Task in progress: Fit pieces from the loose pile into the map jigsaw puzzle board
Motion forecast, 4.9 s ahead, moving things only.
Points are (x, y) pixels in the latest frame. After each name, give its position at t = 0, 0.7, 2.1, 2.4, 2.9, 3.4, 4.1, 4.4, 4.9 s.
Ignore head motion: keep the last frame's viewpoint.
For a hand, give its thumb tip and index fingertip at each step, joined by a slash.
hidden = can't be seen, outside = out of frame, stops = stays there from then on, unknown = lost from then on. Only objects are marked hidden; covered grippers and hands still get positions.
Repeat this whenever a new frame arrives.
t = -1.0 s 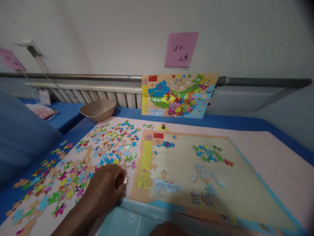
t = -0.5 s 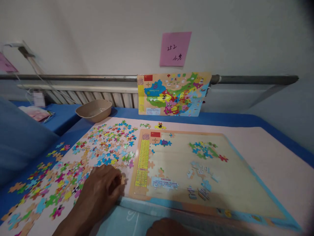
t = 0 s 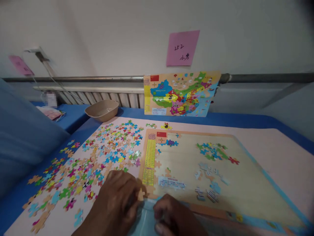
tan jigsaw puzzle piece: (142, 193) (153, 203) (156, 194) (155, 193) (155, 193) (160, 192) stops
left hand: (133, 193)/(138, 197) (141, 201)/(151, 195) (141, 196)/(146, 198) (144, 198)/(148, 199) (145, 199)/(148, 198) (156, 216)/(157, 203) (161, 221)/(160, 202) stops

